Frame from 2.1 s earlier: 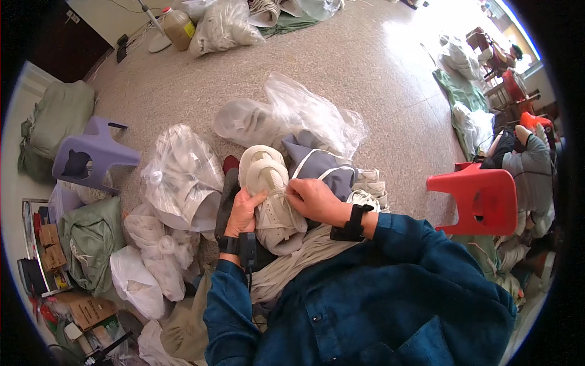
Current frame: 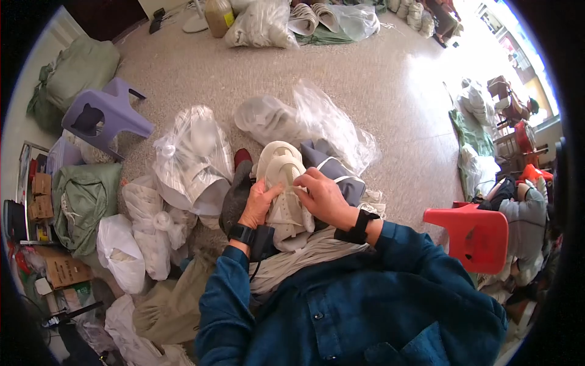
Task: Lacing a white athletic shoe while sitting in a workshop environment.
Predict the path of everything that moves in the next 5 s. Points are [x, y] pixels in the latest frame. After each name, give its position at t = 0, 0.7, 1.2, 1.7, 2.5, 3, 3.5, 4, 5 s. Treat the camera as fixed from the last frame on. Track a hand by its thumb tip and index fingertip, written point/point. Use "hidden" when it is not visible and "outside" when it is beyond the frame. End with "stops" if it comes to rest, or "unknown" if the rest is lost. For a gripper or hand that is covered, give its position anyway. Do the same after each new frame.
white flat shoelace: [292, 192] [288, 196] [276, 197] [279, 190] [276, 199] [270, 189] [200, 237] [250, 276] [310, 174]
left hand: [282, 184]/[283, 173] [284, 181]/[285, 172] [282, 185]/[281, 175] [280, 205]/[282, 200] [275, 212]/[273, 210] [246, 207]/[249, 208] [105, 269]/[101, 256] [144, 315]/[126, 287] [268, 188]/[265, 191]
right hand: [298, 193]/[297, 189] [287, 188]/[289, 183] [277, 180]/[279, 176] [282, 180]/[283, 180] [284, 193]/[283, 190] [292, 189]/[297, 190] [292, 207]/[291, 178] [281, 201]/[277, 180] [368, 146]/[356, 149]

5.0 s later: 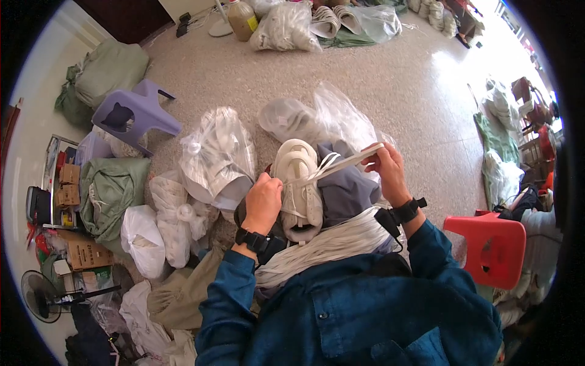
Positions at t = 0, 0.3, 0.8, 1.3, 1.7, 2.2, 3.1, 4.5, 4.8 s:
white flat shoelace: [322, 172] [312, 175] [314, 177] [319, 176] [314, 173] [318, 169] [298, 199] stops
left hand: [282, 184]/[279, 187] [284, 180]/[285, 181] [286, 181]/[284, 180] [296, 198]/[288, 180] [287, 193]/[283, 177] [281, 191]/[284, 185] [285, 191]/[284, 188] [260, 240]/[262, 236] [265, 235]/[267, 229]
right hand: [379, 146]/[368, 149] [377, 156]/[373, 157] [352, 179]/[349, 179] [311, 207]/[304, 193] [305, 211]/[302, 193] [298, 202]/[300, 195] [304, 253]/[314, 262] [278, 233]/[276, 227] [283, 234]/[280, 230]

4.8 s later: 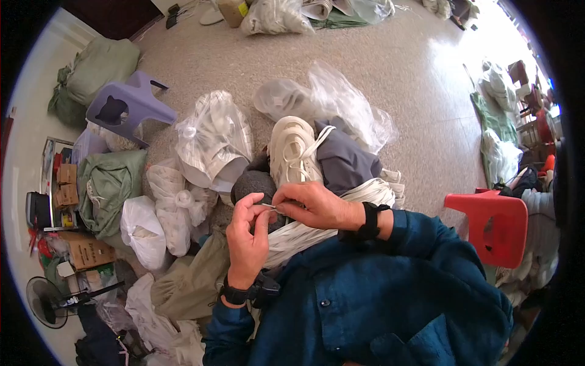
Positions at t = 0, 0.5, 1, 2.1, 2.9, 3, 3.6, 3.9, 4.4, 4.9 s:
white flat shoelace: [294, 169] [309, 161] [321, 205] [296, 182] [307, 170] [305, 205] [294, 180] [293, 175] [300, 166] [293, 172]
left hand: [264, 209]/[267, 203] [298, 190]/[285, 171] [309, 173]/[279, 159] [327, 197]/[324, 197] [326, 209]/[322, 214] [326, 244]/[328, 249] [327, 234]/[322, 236] [328, 230]/[319, 233] [322, 227]/[315, 227] [328, 222]/[321, 221]
right hand: [283, 207]/[280, 203] [326, 180]/[321, 175] [357, 280]/[349, 283] [296, 165]/[297, 163] [305, 152]/[301, 150] [305, 152]/[299, 150] [326, 176]/[329, 170] [342, 197]/[337, 195] [393, 161]/[391, 158] [314, 161]/[309, 156]

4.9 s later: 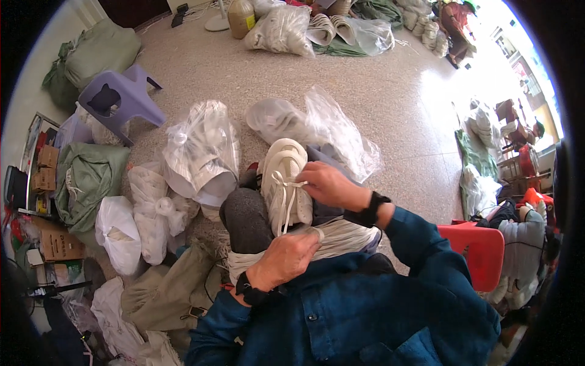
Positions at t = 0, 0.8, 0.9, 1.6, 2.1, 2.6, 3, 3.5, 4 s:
white flat shoelace: [287, 194] [286, 194] [287, 188] [290, 199] [289, 188] [297, 190] [305, 190] [299, 235] [291, 200]
left hand: [319, 246]/[312, 245] [305, 222]/[303, 218] [305, 221]/[303, 218] [306, 221]/[304, 216] [306, 221]/[303, 222] [320, 231]/[317, 230] [316, 213]/[314, 217] [324, 299]/[323, 313] [315, 240]/[310, 238]
right hand: [307, 185]/[303, 181] [273, 176]/[274, 178] [284, 171]/[283, 170] [288, 185]/[285, 179] [306, 174]/[298, 165] [331, 237]/[324, 229] [360, 195]/[349, 191] [307, 185]/[293, 181] [317, 237]/[309, 233]

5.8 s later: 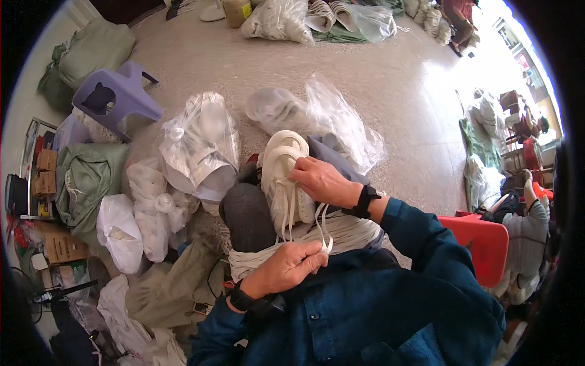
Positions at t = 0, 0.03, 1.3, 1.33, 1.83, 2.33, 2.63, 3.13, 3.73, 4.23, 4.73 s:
white flat shoelace: [291, 215] [290, 215] [300, 201] [299, 201] [293, 206] [291, 205] [294, 204] [285, 205] [282, 213] [282, 221] [278, 220]
left hand: [325, 256]/[320, 266] [325, 253]/[320, 263] [301, 224]/[298, 221] [301, 223]/[298, 220] [304, 237]/[298, 239] [307, 236]/[299, 240] [304, 237]/[297, 238] [273, 226]/[283, 235] [268, 239]/[274, 248] [264, 257]/[272, 265] [288, 246]/[291, 252]
right hand: [300, 183]/[296, 178] [300, 183]/[297, 179] [312, 189]/[311, 187] [312, 190]/[311, 187] [311, 181]/[311, 177] [296, 195]/[296, 189] [312, 180]/[311, 173] [309, 193]/[313, 186] [299, 190]/[298, 182] [298, 178]/[297, 173] [289, 187]/[288, 184]

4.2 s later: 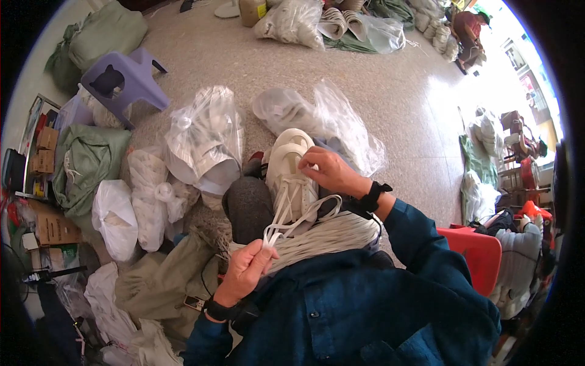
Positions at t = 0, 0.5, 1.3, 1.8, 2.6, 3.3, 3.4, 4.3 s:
white flat shoelace: [288, 215] [285, 213] [287, 206] [270, 217] [287, 192] [308, 210] [306, 213] [293, 216]
left hand: [269, 248]/[275, 258] [293, 239]/[295, 246] [280, 234]/[282, 241] [223, 245]/[234, 248] [286, 218]/[285, 220] [302, 244]/[312, 258] [303, 257]/[312, 268] [294, 255]/[300, 266]
right hand: [305, 175]/[304, 171] [294, 184]/[294, 181] [301, 169]/[301, 148] [301, 198]/[299, 177] [298, 172]/[297, 150] [306, 157]/[307, 145] [312, 153]/[314, 142] [309, 176]/[309, 170]

